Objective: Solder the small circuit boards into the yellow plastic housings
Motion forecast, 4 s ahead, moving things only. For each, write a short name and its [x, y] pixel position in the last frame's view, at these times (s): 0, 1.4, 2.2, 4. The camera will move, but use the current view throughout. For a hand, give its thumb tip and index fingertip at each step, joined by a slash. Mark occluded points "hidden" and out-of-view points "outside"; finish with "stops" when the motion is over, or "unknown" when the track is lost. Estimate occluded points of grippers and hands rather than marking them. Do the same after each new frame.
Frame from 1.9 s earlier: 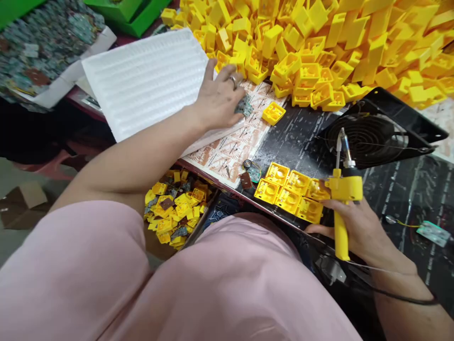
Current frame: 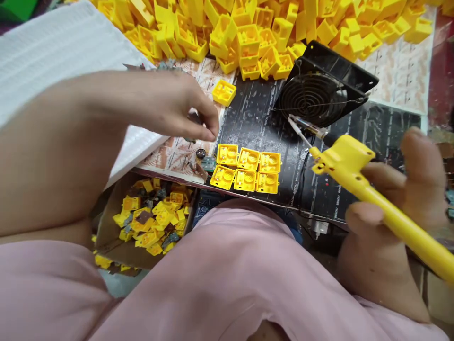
yellow soldering gun: [353, 175] [295, 190] [292, 189] [295, 195]
left hand: [221, 146]/[209, 143] [240, 151]/[235, 153] [239, 150]/[235, 152] [239, 158]/[232, 162]
right hand: [347, 199]/[399, 138] [283, 192]/[294, 195] [281, 191]/[292, 196] [284, 198]/[296, 203]

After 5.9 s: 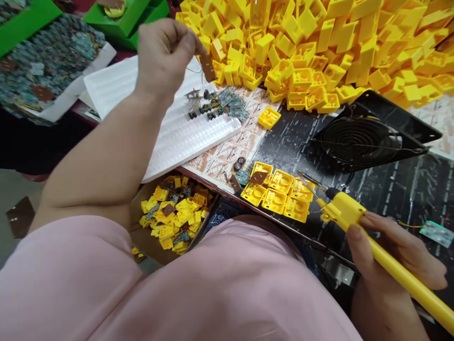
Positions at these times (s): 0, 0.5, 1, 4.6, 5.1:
yellow soldering gun: hidden [366, 243] [366, 247] [345, 242] [346, 241]
small wired circuit board: [206, 66] hidden hidden [263, 184] [261, 183]
left hand: [203, 36]/[204, 51] [265, 188]/[260, 192] unknown

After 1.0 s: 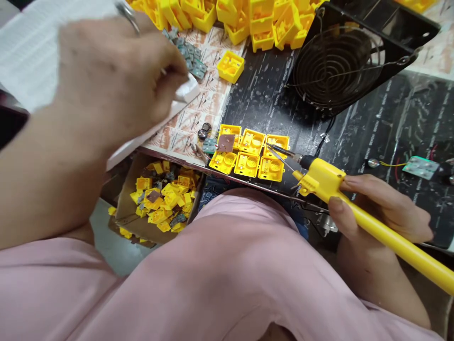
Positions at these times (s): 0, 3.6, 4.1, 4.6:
yellow soldering gun: [335, 194] [315, 194] [317, 192] [318, 191]
right hand: [320, 194]/[356, 183] [305, 193]/[328, 179] unknown

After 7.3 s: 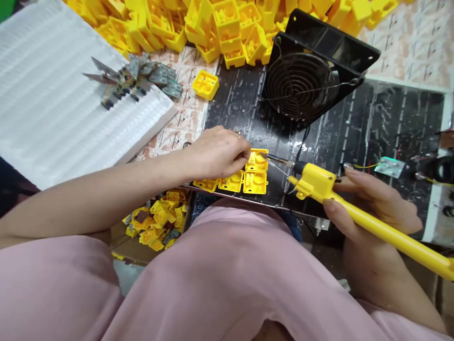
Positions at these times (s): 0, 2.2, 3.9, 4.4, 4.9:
yellow soldering gun: [326, 193] hidden hidden hidden [331, 171]
small wired circuit board: hidden hidden hidden [97, 62] [185, 118]
left hand: [240, 157]/[236, 164] [242, 146]/[242, 152] [248, 152]/[247, 154] [84, 60]/[101, 61] [196, 106]/[206, 110]

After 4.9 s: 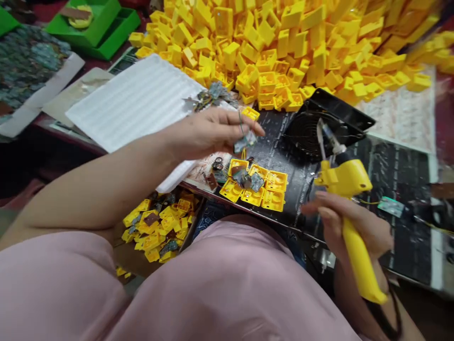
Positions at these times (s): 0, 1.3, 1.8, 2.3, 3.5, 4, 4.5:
yellow soldering gun: [346, 194] [362, 258] [346, 250] [331, 243] [338, 246] [323, 240] [414, 250]
left hand: [259, 135]/[259, 137] [262, 192]/[253, 196] [265, 193]/[256, 198] [267, 193]/[256, 201] [265, 187]/[254, 191] stops
right hand: [312, 206]/[310, 202] [352, 258]/[364, 242] unknown

